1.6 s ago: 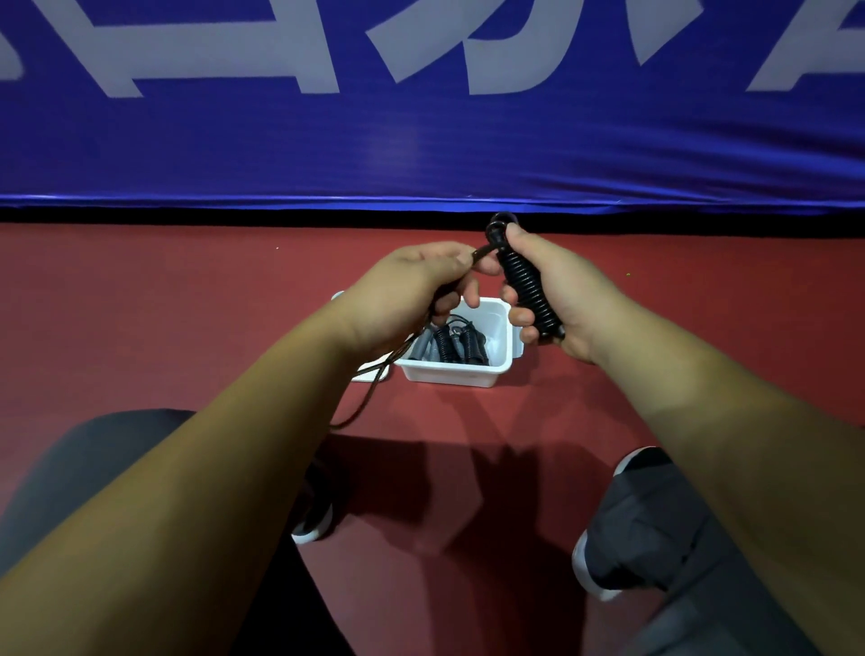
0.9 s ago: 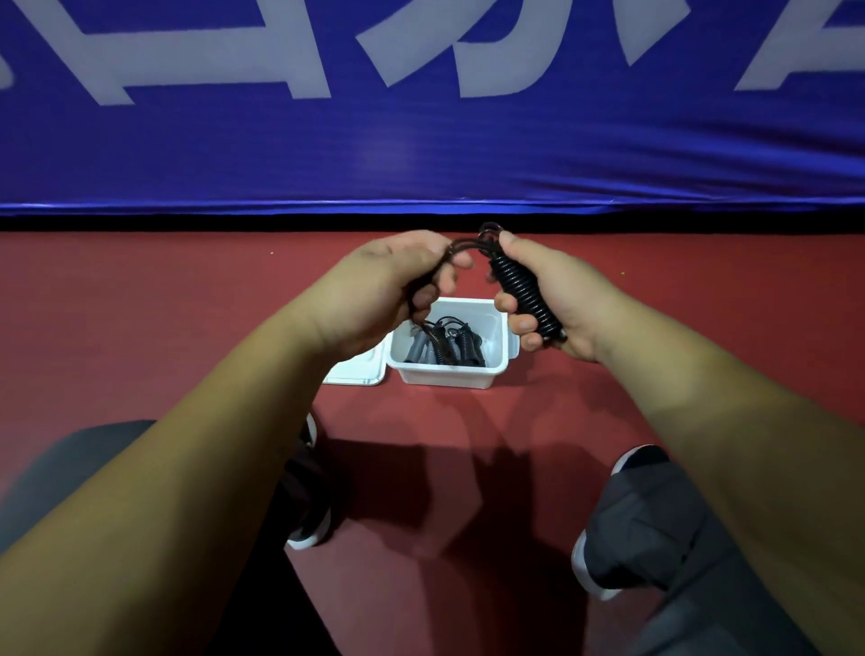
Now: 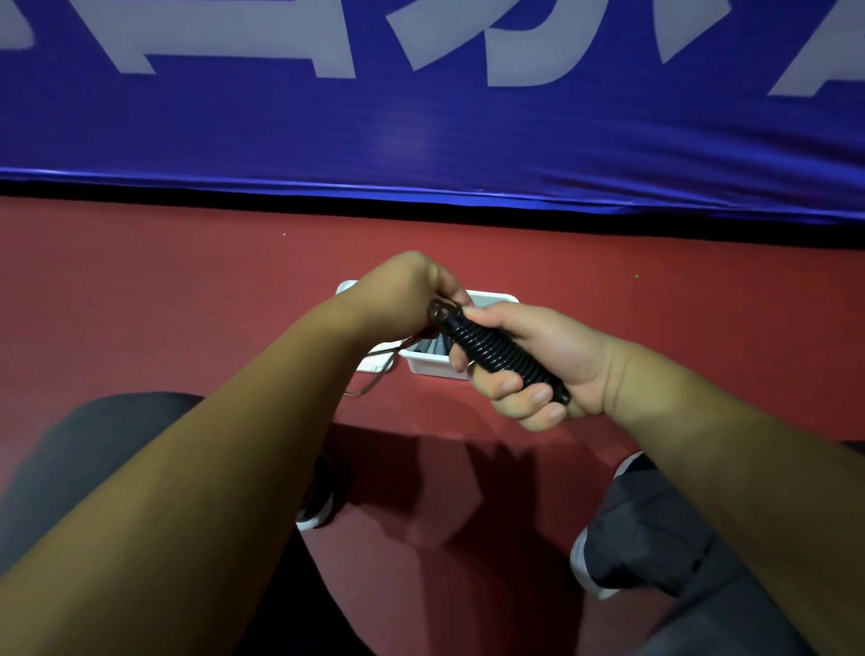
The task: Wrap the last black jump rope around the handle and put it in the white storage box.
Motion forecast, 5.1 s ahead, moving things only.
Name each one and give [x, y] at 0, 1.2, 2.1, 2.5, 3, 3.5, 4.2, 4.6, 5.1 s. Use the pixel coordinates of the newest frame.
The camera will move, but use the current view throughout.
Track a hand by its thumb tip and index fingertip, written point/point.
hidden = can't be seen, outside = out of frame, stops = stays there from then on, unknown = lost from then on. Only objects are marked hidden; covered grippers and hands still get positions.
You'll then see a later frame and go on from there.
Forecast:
black jump rope: [497, 352] [520, 325] [502, 315] [527, 301] [518, 306] [512, 338] [507, 374] [494, 355] [496, 330]
left hand: [446, 318]/[462, 325] [460, 319]/[486, 298] [442, 334]/[447, 330] [463, 263]/[467, 289] [444, 331]/[453, 319] [434, 312]/[452, 315] [457, 321]/[483, 317] [451, 311]/[448, 314] [451, 347]/[451, 331]
right hand: [465, 319]/[459, 370] [497, 281]/[487, 312] [491, 260]/[477, 303] [526, 244]/[498, 293] [503, 245]/[486, 300] [474, 297]/[473, 360] [464, 334]/[468, 368] [471, 323]/[469, 342] [479, 324]/[479, 330]

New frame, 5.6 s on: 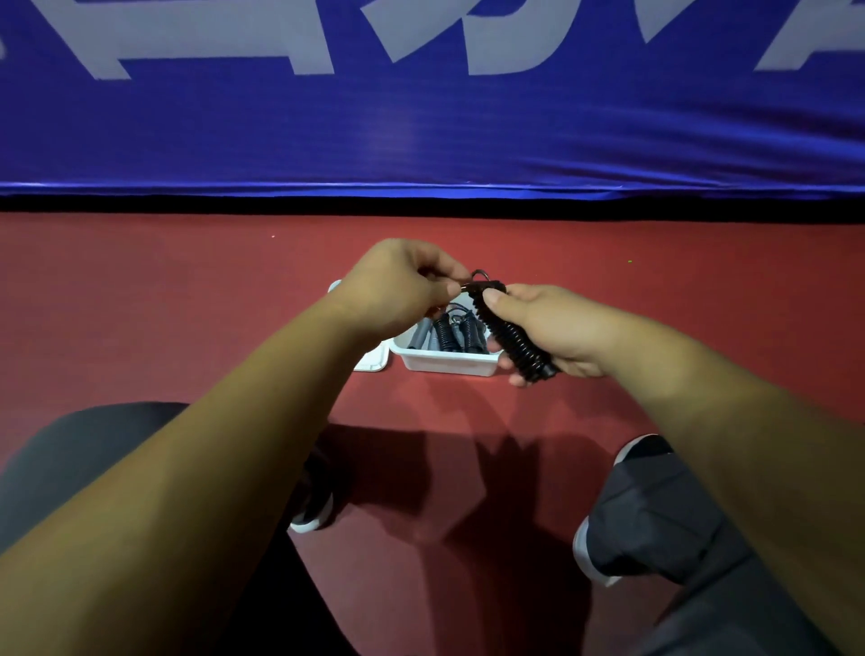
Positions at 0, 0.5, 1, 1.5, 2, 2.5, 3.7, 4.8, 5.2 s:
black jump rope: [511, 333] [506, 334] [495, 329] [490, 329] [477, 322] [481, 341] [522, 369] [495, 335] [482, 333]
left hand: [451, 290]/[463, 286] [442, 316]/[431, 301] [444, 287]/[433, 287] [452, 284]/[452, 275] [442, 295]/[446, 290] [445, 299]/[449, 310] [468, 268]/[470, 285] [417, 285]/[428, 303] [404, 265]/[406, 243]
right hand: [485, 294]/[477, 313] [476, 264]/[461, 318] [470, 272]/[461, 285] [471, 286]/[458, 275] [462, 298]/[446, 273] [452, 315]/[459, 331] [451, 344]/[487, 363] [465, 324]/[464, 314] [463, 327]/[464, 307]

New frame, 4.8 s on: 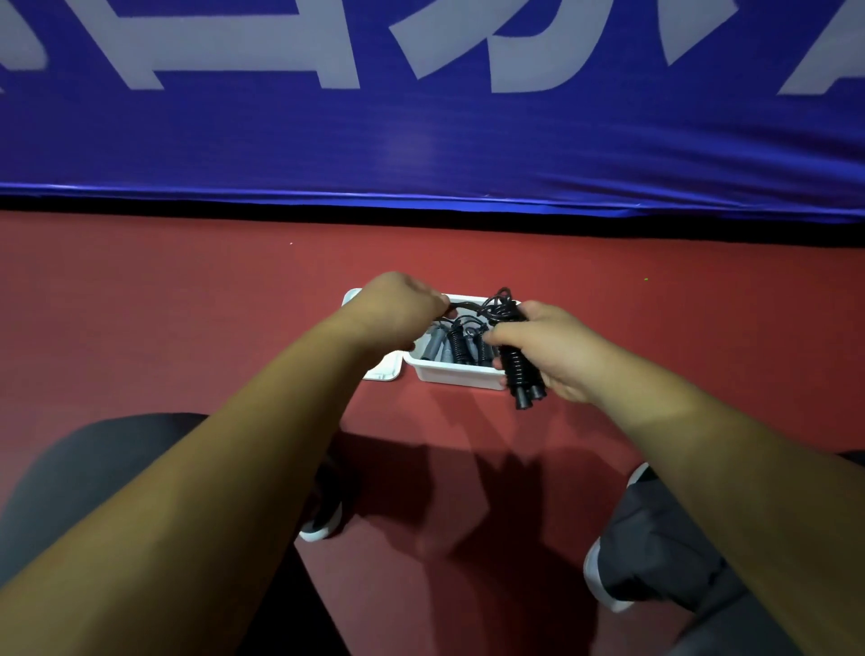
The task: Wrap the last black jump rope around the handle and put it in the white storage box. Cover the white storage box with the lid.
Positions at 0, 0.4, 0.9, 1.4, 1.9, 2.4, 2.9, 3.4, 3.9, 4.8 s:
black jump rope: [515, 352] [501, 349] [506, 325] [491, 326] [433, 341] [433, 341] [433, 341] [433, 341] [433, 341] hidden
white storage box lid: [381, 363] [381, 363] [381, 363] [381, 363] [381, 363] [381, 363] [372, 289] [364, 300] [373, 393] [493, 273]
left hand: [440, 300]/[450, 318] [428, 279]/[430, 258] [441, 324]/[444, 333] [416, 325]/[422, 328] [388, 350]/[389, 350] [387, 388]/[388, 383] [371, 387]/[380, 380] [369, 375]/[371, 370] [365, 350]/[367, 333] [414, 315]/[413, 309]
right hand: [485, 339]/[486, 330] [483, 342]/[484, 322] [492, 319]/[500, 313] [477, 315]/[486, 318] [447, 334]/[450, 341] [445, 341]/[435, 328] [448, 335]/[434, 333] [463, 341]/[452, 348] [478, 373]/[478, 376] [539, 327]/[547, 329]

